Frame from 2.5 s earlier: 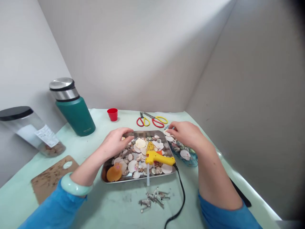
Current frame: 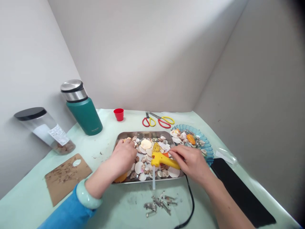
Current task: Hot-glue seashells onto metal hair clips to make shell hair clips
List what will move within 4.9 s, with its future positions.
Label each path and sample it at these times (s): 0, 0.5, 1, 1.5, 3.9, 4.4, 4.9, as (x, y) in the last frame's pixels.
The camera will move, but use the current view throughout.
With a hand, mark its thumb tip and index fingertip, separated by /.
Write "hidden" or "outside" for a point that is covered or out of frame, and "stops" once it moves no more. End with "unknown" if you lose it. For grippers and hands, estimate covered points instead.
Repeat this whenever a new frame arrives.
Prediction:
yellow hot glue gun: (161, 159) (161, 159) (160, 159) (179, 138) (176, 140) (173, 137) (171, 138)
metal hair clip: hidden hidden hidden hidden (96, 181) (115, 169) (132, 157)
left hand: (133, 157)/(133, 159) (133, 157)/(137, 159) (134, 150)/(140, 149) (135, 153)/(139, 156) (94, 183)/(88, 191) (147, 155)/(149, 156) (148, 158)/(147, 156)
right hand: (174, 153)/(171, 156) (175, 151)/(172, 152) (165, 163)/(165, 157) (179, 147)/(176, 147) (169, 151)/(169, 149) (168, 148)/(169, 147) (167, 149)/(166, 147)

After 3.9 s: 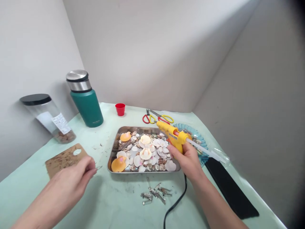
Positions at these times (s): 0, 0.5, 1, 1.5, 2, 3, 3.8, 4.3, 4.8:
yellow hot glue gun: (175, 136) (174, 133) (172, 134) (165, 129) (156, 126) (169, 122) (165, 124) (169, 121) (160, 131)
white scallop shell: (146, 154) (146, 154) (150, 153) (153, 144) (141, 137) (152, 127) (149, 129) (142, 123) (126, 115)
metal hair clip: (98, 168) (116, 158) (133, 149) (149, 140) (141, 136) (150, 132) (147, 132) (141, 129) (128, 118)
left hand: (96, 169)/(90, 177) (146, 148)/(149, 150) (147, 151)/(146, 149) (152, 142)/(148, 143) (146, 137)/(145, 135) (153, 133)/(153, 131) (153, 132)/(154, 133) (145, 126)/(147, 127) (132, 116)/(132, 118)
right hand: (168, 145)/(169, 143) (168, 142)/(168, 142) (166, 143)/(166, 141) (159, 140)/(160, 137) (149, 136)/(152, 136) (159, 132)/(160, 132) (156, 133)/(158, 134) (160, 130)/(160, 130) (153, 137)/(150, 139)

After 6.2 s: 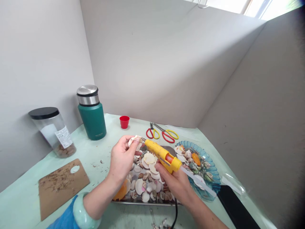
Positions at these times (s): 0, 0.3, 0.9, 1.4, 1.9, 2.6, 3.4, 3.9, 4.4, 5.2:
right hand: (158, 166)/(157, 168) (157, 165)/(158, 168) (156, 165)/(157, 166) (156, 165)/(157, 166) (156, 165)/(157, 167) (157, 165)/(158, 165) (156, 165)/(157, 166) (155, 167)/(156, 168) (155, 167)/(158, 168) (160, 165)/(163, 163)

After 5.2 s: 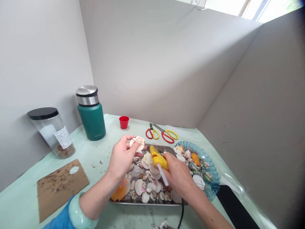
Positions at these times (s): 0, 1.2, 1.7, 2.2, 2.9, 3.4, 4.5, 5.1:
yellow hot glue gun: (159, 159) (157, 173) stops
white scallop shell: (137, 144) (153, 158) (153, 159) (153, 157) (155, 158) (155, 159) (153, 159) (150, 161)
metal hair clip: (138, 141) (154, 153) (154, 154) (154, 153) (156, 156) (157, 157) (154, 154) (151, 155)
left hand: (142, 139)/(138, 138) (159, 155)/(158, 156) (159, 155)/(157, 158) (157, 155)/(157, 155) (156, 160)/(159, 157) (157, 160)/(159, 156) (155, 153)/(156, 153) (156, 156)/(156, 158)
right hand: (160, 165)/(162, 163) (162, 156)/(164, 164) (163, 157)/(164, 165) (164, 157)/(163, 162) (167, 161)/(165, 163) (167, 164)/(166, 167) (163, 161)/(163, 165) (161, 163)/(162, 169)

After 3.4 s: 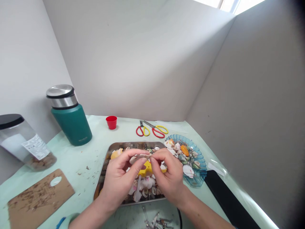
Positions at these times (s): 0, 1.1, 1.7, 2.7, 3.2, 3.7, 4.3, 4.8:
white scallop shell: (142, 157) (140, 158) (137, 160) (122, 164) (102, 181) (100, 177) (101, 179) (100, 182)
metal hair clip: (143, 155) (141, 152) (138, 154) (122, 159) (102, 175) (99, 172) (101, 174) (100, 177)
left hand: (143, 159)/(146, 154) (141, 151)/(144, 151) (143, 154)/(143, 156) (129, 159)/(132, 156) (107, 172)/(110, 169) (105, 171)/(107, 166) (109, 179)/(109, 165) (108, 178)/(107, 168)
right hand: (154, 161)/(153, 164) (151, 157)/(152, 162) (149, 160)/(150, 166) (186, 158)/(183, 157) (194, 163)/(190, 160) (193, 160)/(190, 158) (191, 160)/(188, 159) (190, 160)/(187, 158)

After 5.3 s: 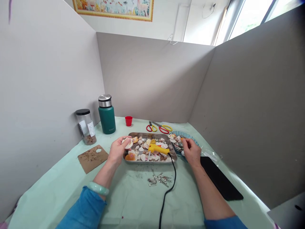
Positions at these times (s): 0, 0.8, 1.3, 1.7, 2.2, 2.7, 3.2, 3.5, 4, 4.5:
white scallop shell: (127, 142) (128, 142) (141, 142) (140, 144) (143, 145) (138, 142) (137, 142) (137, 143) (138, 144) (142, 142)
metal hair clip: (127, 140) (128, 139) (141, 138) (141, 140) (143, 140) (139, 139) (138, 139) (138, 139) (138, 140) (142, 139)
left hand: (132, 139)/(132, 138) (125, 133)/(132, 136) (138, 133)/(146, 134) (140, 137)/(144, 136) (143, 139)/(145, 138) (136, 136)/(142, 135) (136, 138)/(139, 134) (134, 136)/(139, 135) (136, 137)/(140, 135) (133, 135)/(138, 135)
right hand: (183, 140)/(183, 142) (184, 141)/(183, 142) (146, 139)/(144, 136) (144, 139)/(144, 142) (149, 140)/(149, 142) (152, 140)/(151, 142) (150, 141)/(150, 142) (153, 140)/(152, 141) (145, 146)/(143, 146) (150, 142)/(148, 145)

